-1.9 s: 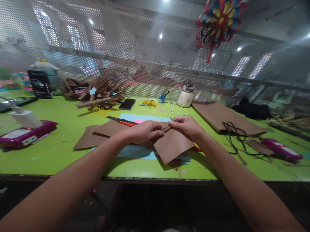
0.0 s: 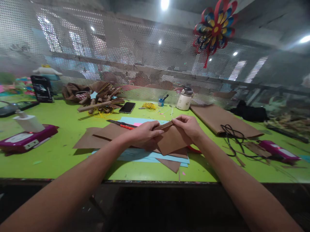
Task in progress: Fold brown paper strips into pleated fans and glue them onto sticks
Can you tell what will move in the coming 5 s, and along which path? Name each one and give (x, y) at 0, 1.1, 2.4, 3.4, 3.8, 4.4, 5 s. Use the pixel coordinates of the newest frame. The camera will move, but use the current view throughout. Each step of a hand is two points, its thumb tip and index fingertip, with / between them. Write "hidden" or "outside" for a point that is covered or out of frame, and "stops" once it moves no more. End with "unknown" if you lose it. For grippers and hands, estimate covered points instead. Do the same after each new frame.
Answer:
small brown paper sheet with pleated edge: (173, 139) (173, 146) (175, 133) (159, 155) (158, 153) stops
left hand: (165, 132)/(159, 134) (166, 134)/(166, 135) (162, 126)/(164, 130) (161, 140)/(162, 142) (155, 141)/(155, 142) (149, 143)/(151, 144) (146, 144)/(151, 144)
right hand: (173, 121)/(174, 123) (171, 130)/(171, 130) (178, 124)/(170, 118) (164, 142)/(162, 144) (165, 143)/(162, 143) (168, 143)/(165, 145) (173, 145)/(167, 146)

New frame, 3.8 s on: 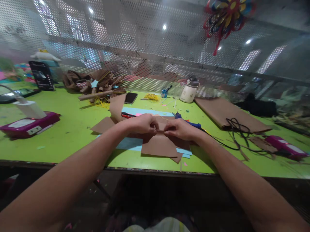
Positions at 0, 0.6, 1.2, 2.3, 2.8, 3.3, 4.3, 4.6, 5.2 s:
small brown paper sheet with pleated edge: (159, 143) (160, 142) (161, 141) (158, 137) (160, 134) (164, 133) (163, 131) (170, 129) (170, 127)
left hand: (156, 132)/(157, 133) (150, 133)/(152, 134) (147, 134)/(152, 134) (163, 122)/(167, 126) (162, 123)/(163, 126) (164, 121)/(164, 123) (164, 121)/(166, 120) (163, 120)/(163, 123) (162, 117)/(157, 125)
right hand: (166, 134)/(164, 134) (169, 135)/(166, 136) (174, 136)/(169, 137) (171, 121)/(169, 124) (171, 122)/(165, 110) (171, 118)/(170, 119) (172, 118)/(169, 119) (176, 115)/(174, 117) (177, 115)/(175, 116)

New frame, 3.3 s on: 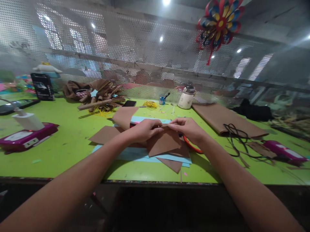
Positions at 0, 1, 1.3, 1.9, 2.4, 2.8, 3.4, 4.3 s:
small brown paper sheet with pleated edge: (164, 142) (162, 139) (169, 137) (169, 136) (169, 139) (169, 133) (164, 122) (159, 152)
left hand: (163, 129)/(163, 131) (163, 129)/(165, 129) (162, 129)/(163, 131) (161, 126)/(156, 134) (161, 129)/(162, 130) (160, 123)/(159, 127) unknown
right hand: (170, 127)/(169, 128) (171, 127)/(168, 127) (175, 124)/(173, 126) (176, 123)/(174, 124) (173, 127)/(172, 131) (183, 114)/(179, 117) (175, 125)/(170, 123) (165, 142)/(164, 142)

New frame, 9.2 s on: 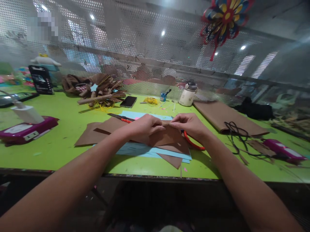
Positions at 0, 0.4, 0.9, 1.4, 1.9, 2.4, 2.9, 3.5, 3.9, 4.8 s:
small brown paper sheet with pleated edge: (164, 137) (165, 136) (166, 135) (170, 131) (172, 131) (177, 128) (168, 120) (159, 145) (160, 144) (161, 141)
left hand: (163, 129)/(160, 132) (163, 128)/(157, 133) (163, 128)/(160, 132) (164, 124)/(161, 129) (163, 124)/(163, 128) (163, 122)/(164, 128) (163, 124)/(166, 126) (158, 134)/(159, 135) (155, 135)/(156, 138) (149, 138)/(154, 139)
right hand: (173, 125)/(172, 126) (173, 125)/(173, 126) (173, 125)/(172, 125) (178, 118)/(178, 118) (179, 117)/(178, 118) (181, 116)/(174, 111) (176, 123)/(171, 120) (162, 136)/(158, 136) (165, 138)/(162, 139) (172, 139)/(169, 140)

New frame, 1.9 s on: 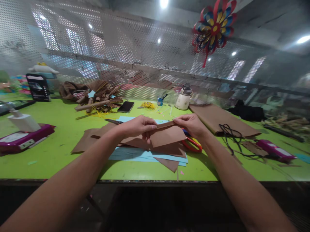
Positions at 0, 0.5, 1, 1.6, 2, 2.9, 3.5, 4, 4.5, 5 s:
small brown paper sheet with pleated edge: (168, 135) (172, 132) (164, 125) (156, 150) (157, 149) (159, 145) (160, 146) (159, 146) (154, 142) (156, 138)
left hand: (159, 129)/(160, 133) (159, 127)/(161, 133) (160, 128)/(162, 131) (155, 139)/(156, 140) (152, 140)/(153, 142) (146, 143)/(151, 144) (149, 144)/(153, 144) (152, 139)/(154, 141) (158, 132)/(161, 135) (162, 129)/(162, 132)
right hand: (175, 121)/(174, 122) (176, 120)/(170, 115) (172, 128)/(166, 124) (159, 140)/(155, 140) (162, 142)/(159, 143) (169, 143)/(166, 145) (171, 145)/(171, 146) (173, 142)/(169, 143) (167, 131)/(162, 133) (169, 127)/(164, 119)

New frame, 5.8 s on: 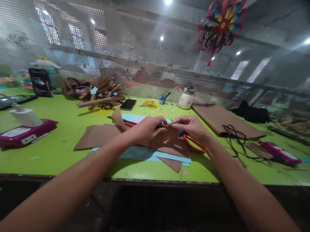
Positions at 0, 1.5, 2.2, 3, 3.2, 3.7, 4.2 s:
small brown paper sheet with pleated edge: (164, 135) (168, 134) (170, 132) (175, 125) (170, 126) (164, 147) (162, 146)
left hand: (165, 130)/(167, 127) (160, 132)/(158, 134) (164, 128)/(158, 134) (171, 134)/(173, 140) (163, 122)/(162, 125) (163, 138)/(164, 140) (157, 140)/(157, 139)
right hand: (174, 127)/(171, 125) (175, 126)/(175, 126) (177, 121)/(178, 121) (177, 130)/(173, 128) (173, 128)/(171, 125) (163, 140)/(161, 141) (167, 142)/(163, 142)

